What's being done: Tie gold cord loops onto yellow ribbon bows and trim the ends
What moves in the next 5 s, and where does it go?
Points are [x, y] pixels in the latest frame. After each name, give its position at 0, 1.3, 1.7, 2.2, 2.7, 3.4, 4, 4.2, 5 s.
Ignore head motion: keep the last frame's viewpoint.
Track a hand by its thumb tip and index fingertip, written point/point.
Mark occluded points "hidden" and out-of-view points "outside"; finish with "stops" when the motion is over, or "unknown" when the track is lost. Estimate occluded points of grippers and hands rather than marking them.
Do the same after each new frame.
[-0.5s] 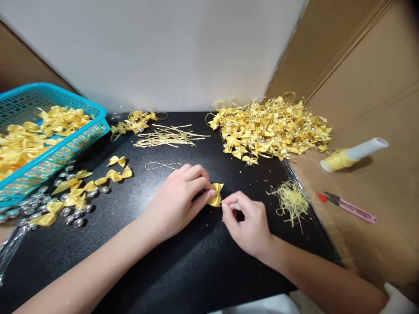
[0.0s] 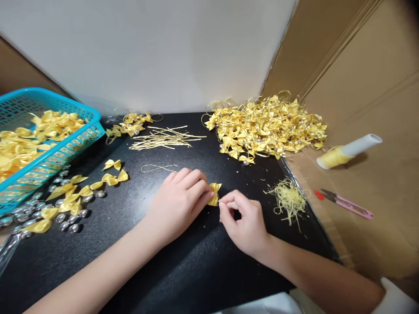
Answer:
yellow ribbon bow with bell and gold cord loop: [214, 194] [217, 186] [216, 186] [220, 195] [217, 191] [211, 196] stops
left hand: [212, 192]/[205, 196] [220, 195]/[217, 198] [218, 195]/[215, 198] [218, 198]/[214, 203] [215, 189]/[213, 197] [215, 200]/[214, 204] [214, 197]/[212, 201] [214, 196]/[211, 202] [211, 199]/[209, 203]
right hand: [222, 206]/[222, 213] [222, 198]/[220, 201] [226, 195]/[223, 198] [230, 184]/[228, 179] [234, 202]/[231, 207] [222, 194]/[219, 197] [230, 191]/[228, 196] [229, 190]/[230, 193] [249, 175]/[252, 173]

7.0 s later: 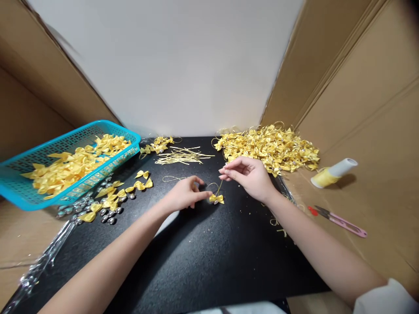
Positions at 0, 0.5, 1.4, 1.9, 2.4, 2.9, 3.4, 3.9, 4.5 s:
yellow ribbon bow with bell and gold cord loop: [217, 199] [213, 187] [210, 188] [209, 193] [209, 196] [211, 193] [210, 188] [213, 191] [215, 189]
thin yellow pulling thread: [221, 182] [210, 175] [211, 180] [214, 180] [214, 181] [212, 179] [211, 180] [214, 177] [215, 177]
left hand: [213, 194]/[205, 187] [208, 168]/[208, 182] [212, 179]/[211, 188] [210, 183]/[213, 193] [210, 187]/[209, 199] [212, 183]/[212, 194] [211, 177]/[211, 186] [209, 187]/[207, 193] [211, 190]/[210, 194]
right hand: [223, 172]/[227, 171] [212, 175]/[216, 173] [212, 182]/[213, 183] [216, 175]/[219, 179] [215, 175]/[219, 179] [212, 179]/[211, 180] [211, 182]/[212, 184] [216, 173]/[216, 176] [217, 173]/[217, 175]

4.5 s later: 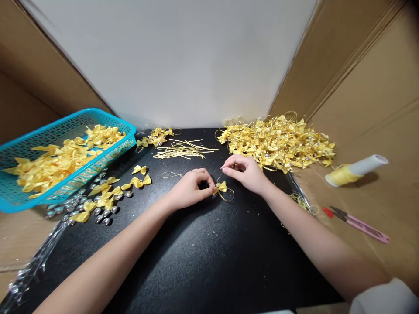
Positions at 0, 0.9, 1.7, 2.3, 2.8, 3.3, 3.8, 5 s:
left hand: [215, 188]/[214, 192] [217, 188]/[222, 188] [217, 187]/[215, 193] [213, 186]/[219, 189] [228, 176]/[225, 179] [223, 168]/[222, 171] stops
right hand: [222, 170]/[222, 172] [223, 168]/[223, 170] [226, 164]/[226, 166] [228, 160]/[228, 162] [225, 163]/[225, 164] [224, 179]/[225, 178] [220, 183]/[221, 184] [222, 182]/[223, 185]

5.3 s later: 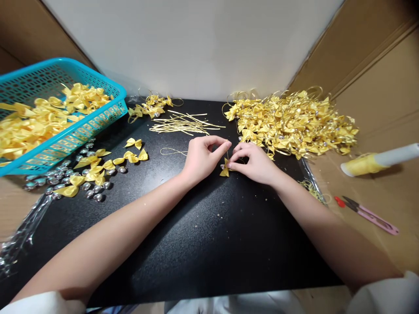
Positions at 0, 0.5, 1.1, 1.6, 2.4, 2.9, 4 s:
yellow ribbon bow with bell and gold cord loop: [225, 168] [224, 170] [224, 170] [224, 169] [223, 168] [220, 169] [215, 173]
left hand: [229, 143]/[230, 147] [225, 138]/[226, 143] [232, 135]/[227, 141] [230, 133]/[226, 139] [233, 135]/[231, 141] [233, 132]/[230, 139] [235, 135]/[228, 141]
right hand: [226, 165]/[227, 167] [225, 167]/[226, 169] [225, 168]/[226, 169] [227, 168]/[226, 168] [228, 166]/[227, 168] [227, 167]/[225, 166] [222, 171]/[222, 174]

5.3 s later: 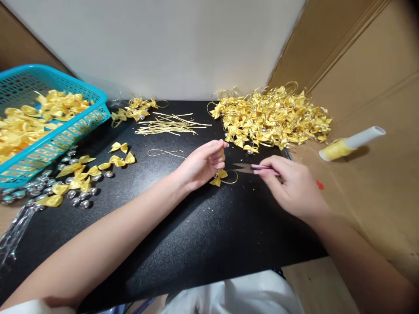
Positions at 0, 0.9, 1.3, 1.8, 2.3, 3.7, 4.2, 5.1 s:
pink-handled thread snips: [260, 169] [242, 179] [255, 175] [339, 184] stops
thin yellow pulling thread: [223, 159] [222, 161] [218, 163] hidden hidden [202, 155] stops
left hand: [225, 140]/[225, 148] [225, 141]/[224, 149] [218, 136]/[220, 143] [223, 165]/[213, 159] [232, 168]/[223, 173] [225, 178]/[217, 183] [226, 179]/[220, 181] [223, 180]/[221, 185]
right hand: [256, 169]/[254, 174] [236, 178]/[241, 182] [251, 174]/[252, 178] [332, 183]/[345, 200] [235, 196]/[246, 197] [236, 177]/[235, 186] [236, 184]/[232, 185] [234, 181]/[236, 189]

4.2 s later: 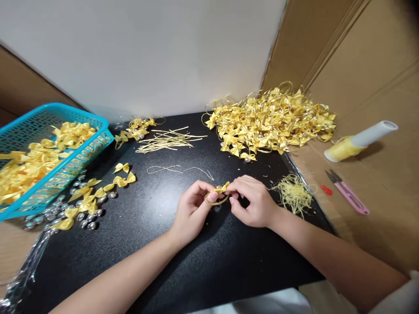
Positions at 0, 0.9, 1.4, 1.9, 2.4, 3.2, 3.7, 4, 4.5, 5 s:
yellow ribbon bow with bell and gold cord loop: [221, 191] [222, 193] [222, 192] [226, 200] [253, 204] [285, 202] stops
pink-handled thread snips: [348, 193] [348, 193] [348, 193] [348, 193] [346, 190] [350, 199] [321, 208] stops
left hand: [220, 194]/[216, 195] [219, 194]/[217, 198] [217, 192]/[215, 200] [228, 200]/[225, 193] [259, 210]/[263, 201] [299, 209]/[297, 194] [305, 209]/[303, 194] [303, 209]/[303, 193] [303, 210]/[303, 195] [304, 209]/[301, 198]
right hand: [231, 197]/[227, 199] [230, 194]/[233, 202] [230, 193]/[235, 204] [227, 191]/[237, 200] [337, 185]/[344, 181] [344, 199]/[335, 193] [318, 210]/[310, 202] stops

